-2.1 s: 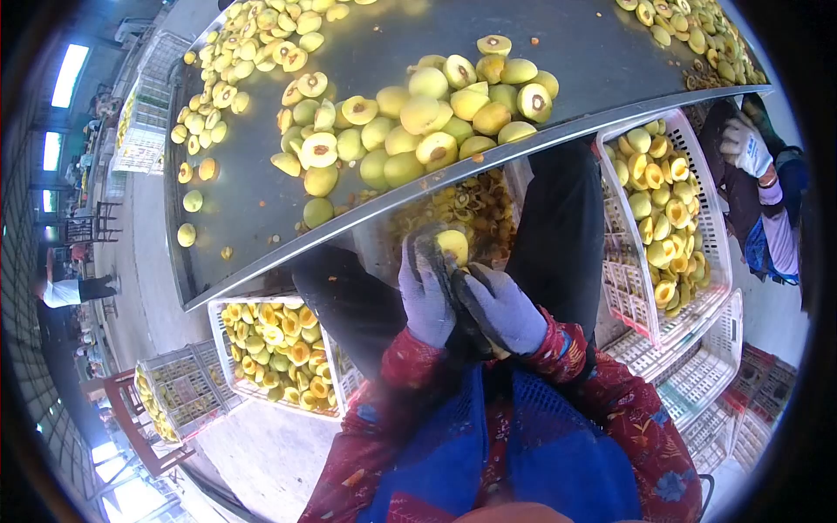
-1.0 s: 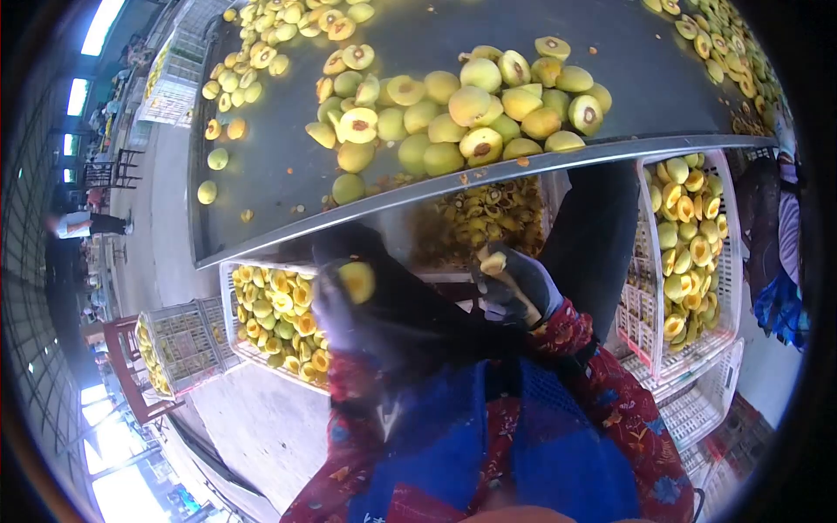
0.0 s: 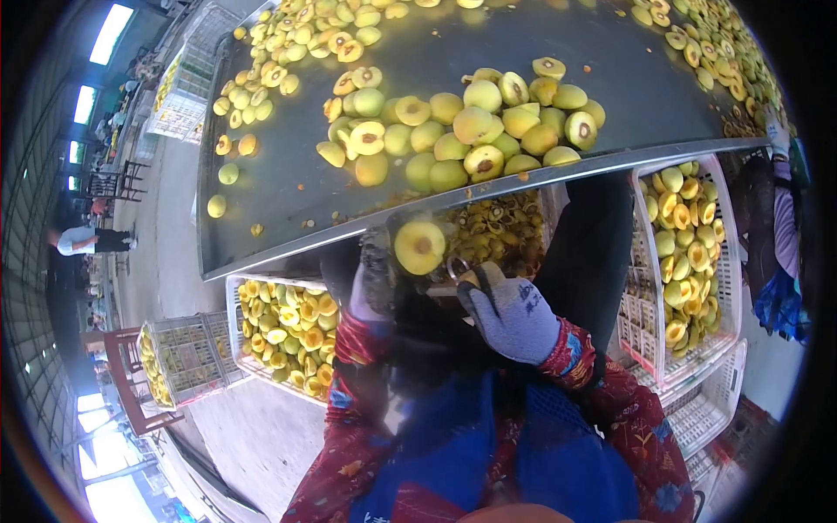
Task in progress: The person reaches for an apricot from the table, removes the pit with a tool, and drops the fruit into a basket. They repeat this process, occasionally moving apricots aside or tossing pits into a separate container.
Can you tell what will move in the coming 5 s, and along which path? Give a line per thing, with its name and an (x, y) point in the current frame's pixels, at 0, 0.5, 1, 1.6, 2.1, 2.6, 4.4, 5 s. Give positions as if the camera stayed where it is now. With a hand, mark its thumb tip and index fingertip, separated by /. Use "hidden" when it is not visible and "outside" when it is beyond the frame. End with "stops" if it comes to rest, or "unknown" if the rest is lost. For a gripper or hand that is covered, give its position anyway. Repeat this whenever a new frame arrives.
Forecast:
wooden-handled pitting tool: (471, 281) (478, 289) (482, 290) (522, 294) (512, 299) (479, 288) (526, 315) (536, 331)
yellow-green apricot half: (420, 246) (455, 264) (465, 268) (383, 279) hidden hidden hidden hidden
golden apricot half: (371, 169) (371, 169) (371, 169) (371, 169) (371, 158) (446, 257) hidden hidden
yellow apricot half: (331, 153) (331, 153) (331, 153) (331, 153) (327, 154) (323, 182) (323, 182) (368, 201)
left hand: (397, 235)/(409, 209) (424, 258)/(440, 248) (440, 251)/(460, 255) (368, 272)/(366, 260) (387, 168)/(356, 154) (426, 278)/(429, 226) (289, 244)/(267, 231) (333, 187)/(314, 171)
right hand: (474, 307)/(471, 286) (463, 316)/(473, 297) (474, 308)/(481, 296) (521, 260)/(509, 294) (509, 263)/(494, 292) (480, 313)/(478, 294) (525, 289)/(511, 300) (532, 301)/(519, 320)

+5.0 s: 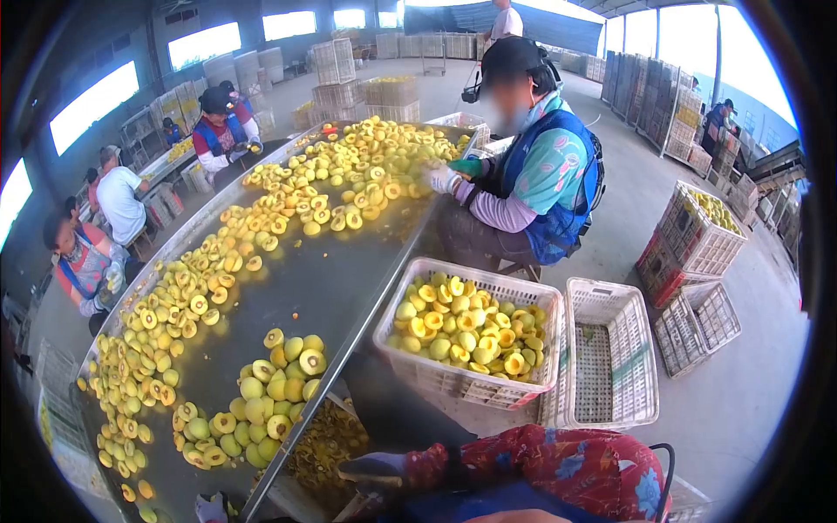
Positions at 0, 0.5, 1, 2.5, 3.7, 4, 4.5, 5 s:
wooden-handled pitting tool: (369, 479) (366, 491) (366, 486) (340, 466) (360, 482) (368, 469) (376, 474) (365, 471)
yellow apricot half: (238, 486) (269, 478) (303, 476) (321, 465) hidden hidden hidden hidden
yellow apricot half with red centre: (213, 455) (213, 455) (213, 455) (213, 455) (213, 455) (213, 455) (227, 464) (245, 474)
left hand: (221, 494)/(203, 490) (285, 491)/(249, 473) (270, 481)/(280, 463) (303, 480)/(296, 471) (231, 509)/(212, 503) (253, 437)/(233, 422) (233, 457)/(207, 446) (229, 487)/(231, 469)
right hand: (345, 468)/(354, 482) (350, 496)/(342, 493) (354, 486)/(337, 473) (349, 489)/(336, 475) (341, 476)/(345, 487) (354, 468)/(361, 480) (360, 470)/(361, 485) (343, 462)/(357, 479)

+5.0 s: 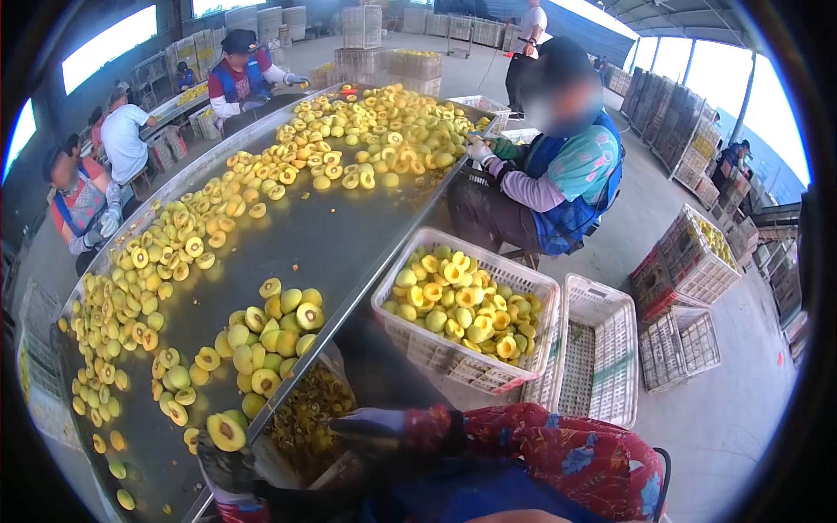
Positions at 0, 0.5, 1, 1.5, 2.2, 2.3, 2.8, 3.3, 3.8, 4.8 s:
wooden-handled pitting tool: (360, 437) (361, 449) (328, 447) (339, 451) (353, 456) (351, 456) (365, 460) (334, 447) (332, 444) (350, 479)
yellow apricot half with red centre: (226, 431) (289, 442) (301, 448) (311, 447) (330, 449) (328, 449) (327, 447) hidden hidden hidden
green apricot half: (234, 419) (234, 419) (234, 419) (234, 419) (234, 419) (234, 419) (234, 419) (234, 419) (220, 420) (290, 460)
left hand: (209, 445)/(212, 424) (296, 452)/(278, 434) (288, 451)/(284, 436) (288, 452)/(294, 444) (307, 443)/(308, 441) (307, 442)/(309, 441) (306, 449)/(311, 439) (214, 519)/outside (224, 417)/(211, 406) (275, 466)/(277, 454)
right hand: (338, 425)/(350, 445) (353, 436)/(339, 425) (333, 457)/(330, 434) (356, 472)/(332, 459) (343, 465)/(342, 466) (345, 469)/(342, 462) (343, 455)/(349, 465) (318, 435)/(315, 448) (314, 431)/(323, 447) (337, 485)/(325, 476)

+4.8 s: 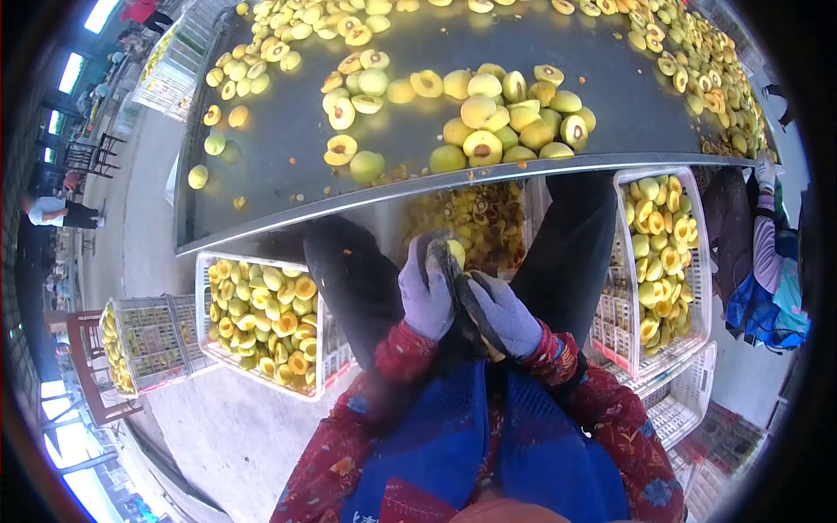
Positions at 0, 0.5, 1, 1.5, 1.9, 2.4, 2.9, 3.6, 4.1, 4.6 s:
wooden-handled pitting tool: (479, 318) (464, 290) (487, 306) (493, 272) (483, 279) (454, 250) (475, 314) (498, 261) (336, 320) (512, 258)
green apricot half: (452, 254) (446, 261) (458, 262) (358, 276) hidden hidden hidden hidden hidden hidden
pale green apricot half: (366, 166) (366, 166) (366, 166) (366, 166) (367, 163) (404, 218) (446, 249) hidden hidden hidden
yellow apricot half with dark pit: (340, 149) (340, 149) (340, 149) (340, 149) (340, 149) (340, 149) (340, 149) (340, 149) (352, 152) (454, 232)
left hand: (432, 247)/(443, 234) (417, 254)/(435, 241) (435, 252)/(455, 241) (336, 264)/(337, 254) (365, 159)/(337, 165) (387, 222)/(379, 191) (420, 236)/(433, 225) (273, 252)/(252, 254) (353, 146)/(339, 142) (424, 206)/(453, 210)
right hand: (461, 312)/(457, 291) (458, 311)/(457, 294) (479, 273)/(467, 305) (492, 245)/(477, 272) (481, 245)/(464, 276) (463, 281)/(455, 259) (453, 302)/(449, 282) (490, 235)/(481, 256) (431, 384)/(419, 341) (510, 289)/(526, 258)

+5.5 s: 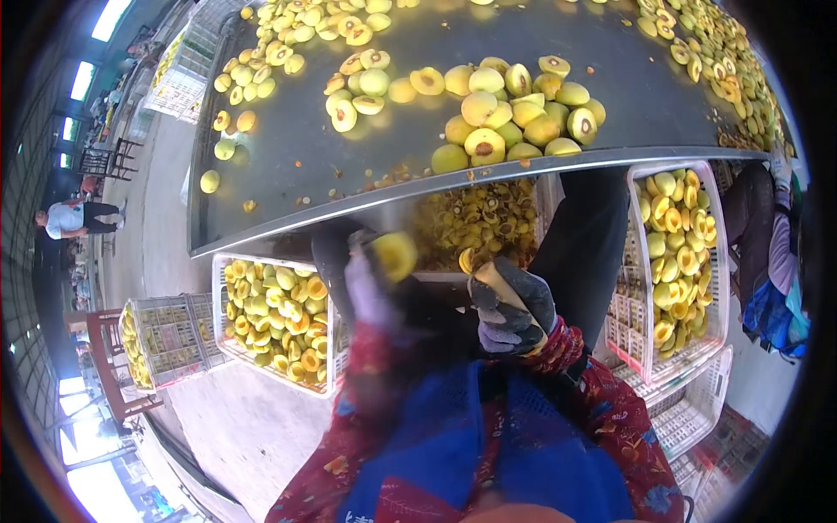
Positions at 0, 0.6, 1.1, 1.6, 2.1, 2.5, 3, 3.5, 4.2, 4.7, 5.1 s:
wooden-handled pitting tool: (500, 288) (521, 271) (492, 256) (464, 281) (477, 317) (493, 266) (523, 274) (537, 263) (477, 287) (477, 331) (473, 307)
yellow-green apricot half: (450, 160) (455, 157) (425, 211) (442, 259) (465, 248) (393, 261) hidden hidden hidden hidden hidden
yellow apricot half with red pit: (485, 146) (485, 146) (485, 146) (485, 146) (485, 146) (485, 146) (485, 146) (499, 144) (457, 258) (455, 271) (447, 265)
left hand: (363, 246)/(382, 242) (461, 153)/(433, 134) (404, 203)/(416, 174) (426, 248)/(443, 226) (439, 243)/(445, 227) (392, 264)/(374, 244) (467, 140)/(435, 120) (503, 148)/(478, 120) (421, 237)/(454, 235) (422, 258)/(449, 253) (412, 244)/(443, 244)
right hand: (501, 262)/(487, 296) (520, 247)/(506, 266) (499, 272)/(493, 258) (461, 298)/(472, 270) (477, 284)/(460, 299) (500, 243)/(474, 271) (516, 238)/(505, 270) (535, 241)/(510, 246) (470, 305)/(488, 287) (456, 316)/(455, 317) (468, 280)/(457, 307)

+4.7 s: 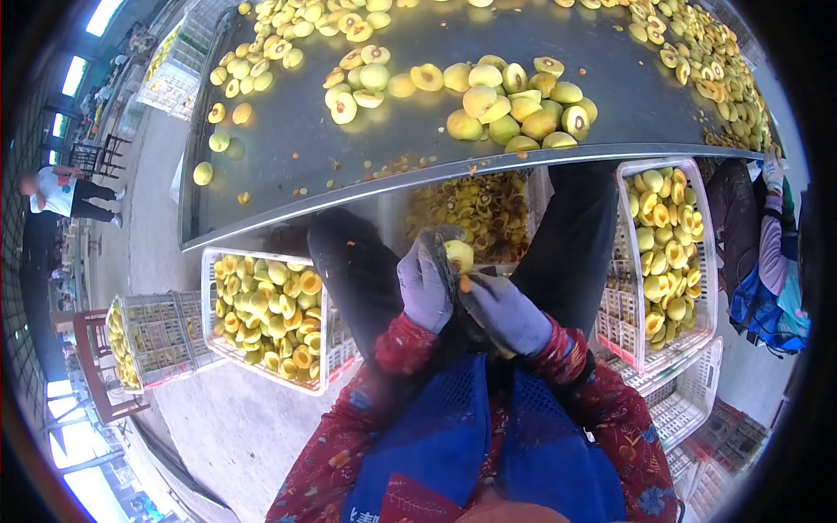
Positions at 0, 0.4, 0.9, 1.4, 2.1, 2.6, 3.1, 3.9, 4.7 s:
wooden-handled pitting tool: (481, 314) (478, 289) (504, 246) (532, 236) (477, 271) (504, 258) (511, 256) (504, 247) (520, 275)
yellow apricot half: (464, 126) (464, 126) (464, 126) (440, 138) (465, 241) (409, 251) hidden hidden hidden
orange-yellow apricot half: (480, 102) (480, 102) (480, 102) (460, 89) (447, 95) (447, 95) (450, 88) (495, 212) (489, 222)
left hand: (427, 241)/(452, 238) (416, 228)/(445, 230) (336, 221)/(312, 206) (456, 131)/(439, 120) (439, 226)/(461, 223) (378, 237)/(390, 230) (442, 96)/(414, 89) (454, 201)/(472, 198) (455, 228)/(461, 217)
right hand: (461, 298)/(459, 301) (472, 263)/(463, 289) (508, 225)/(484, 233) (534, 215)/(514, 225) (467, 285)/(477, 270) (505, 232)/(490, 261) (506, 225)/(495, 249) (501, 258)/(512, 243) (517, 247)/(507, 279)

